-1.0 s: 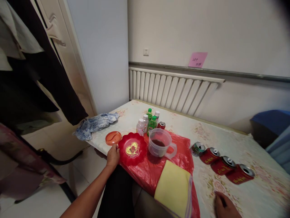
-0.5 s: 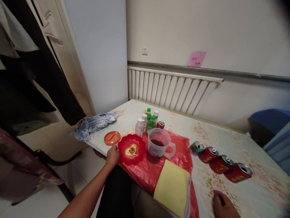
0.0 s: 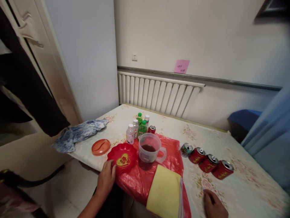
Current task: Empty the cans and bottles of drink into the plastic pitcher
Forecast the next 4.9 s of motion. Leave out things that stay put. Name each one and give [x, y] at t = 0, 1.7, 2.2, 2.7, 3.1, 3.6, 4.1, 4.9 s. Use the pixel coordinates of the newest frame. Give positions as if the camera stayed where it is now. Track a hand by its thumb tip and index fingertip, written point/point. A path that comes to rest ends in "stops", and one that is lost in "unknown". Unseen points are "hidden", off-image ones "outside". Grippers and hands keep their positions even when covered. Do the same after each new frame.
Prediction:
red drink can: [151, 130] [162, 133] [178, 169] [166, 195] [165, 195] [163, 199] [160, 201] [134, 156]
right hand: [206, 193]/[205, 192] [162, 134]/[165, 127] [180, 169]/[182, 155] [168, 201]/[167, 174] [166, 202]/[169, 179] [163, 204]/[166, 183] [162, 206]/[162, 184] [167, 169]/[170, 159]

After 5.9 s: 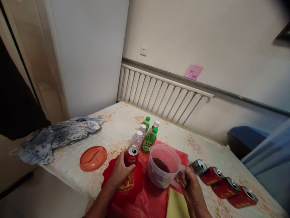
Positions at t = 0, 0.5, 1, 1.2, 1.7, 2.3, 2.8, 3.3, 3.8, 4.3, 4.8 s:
clear plastic pitcher: [162, 168] [164, 163] [161, 165] [160, 164] [159, 163] stops
right hand: [186, 166]/[186, 182] [184, 153]/[187, 167] [178, 147]/[184, 162] [174, 145]/[182, 160] [169, 142]/[178, 155] [165, 141]/[176, 151] stops

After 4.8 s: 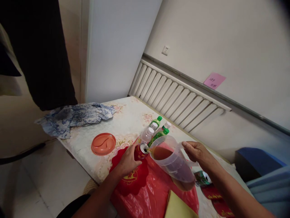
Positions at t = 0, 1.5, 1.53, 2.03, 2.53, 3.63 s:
red drink can: [141, 151] [142, 152] [142, 152] [142, 152] [142, 152] [141, 169]
clear plastic pitcher: [172, 161] [172, 162] [172, 162] [172, 162] [175, 161] [175, 173]
left hand: [138, 161]/[140, 145] [139, 162]/[141, 146] [139, 162]/[140, 146] [139, 162]/[140, 145] [139, 161]/[139, 145] [144, 181]/[139, 159]
right hand: [182, 142]/[191, 153] [181, 142]/[191, 154] [181, 142]/[191, 154] [181, 144]/[191, 155] [201, 153]/[202, 171] [217, 194]/[208, 188]

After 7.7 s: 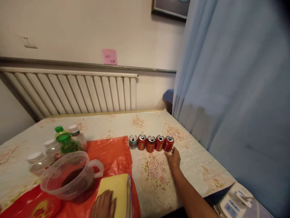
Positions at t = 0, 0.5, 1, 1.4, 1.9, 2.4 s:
right hand: [166, 151]/[173, 147] [165, 170]/[167, 164] [163, 174]/[164, 169] stops

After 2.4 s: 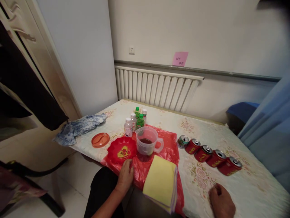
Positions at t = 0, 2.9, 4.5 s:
clear plastic bottle with white label: [128, 128] [128, 152] [161, 180]
white bottle cap: [128, 120] [125, 140] [167, 177]
left hand: [131, 166]/[133, 161] [130, 153]/[123, 144] unknown

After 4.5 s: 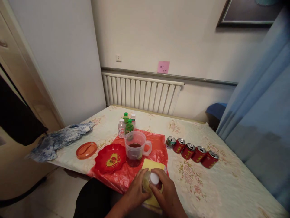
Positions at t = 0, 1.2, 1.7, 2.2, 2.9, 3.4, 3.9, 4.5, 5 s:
clear plastic bottle with white label: [149, 182] [145, 183] [145, 183] [145, 180] [144, 177] [142, 178] [143, 182] [140, 183] [140, 179]
right hand: [153, 185]/[149, 173] [157, 169]/[155, 176] [153, 176]/[154, 170] [154, 181]/[153, 174] stops

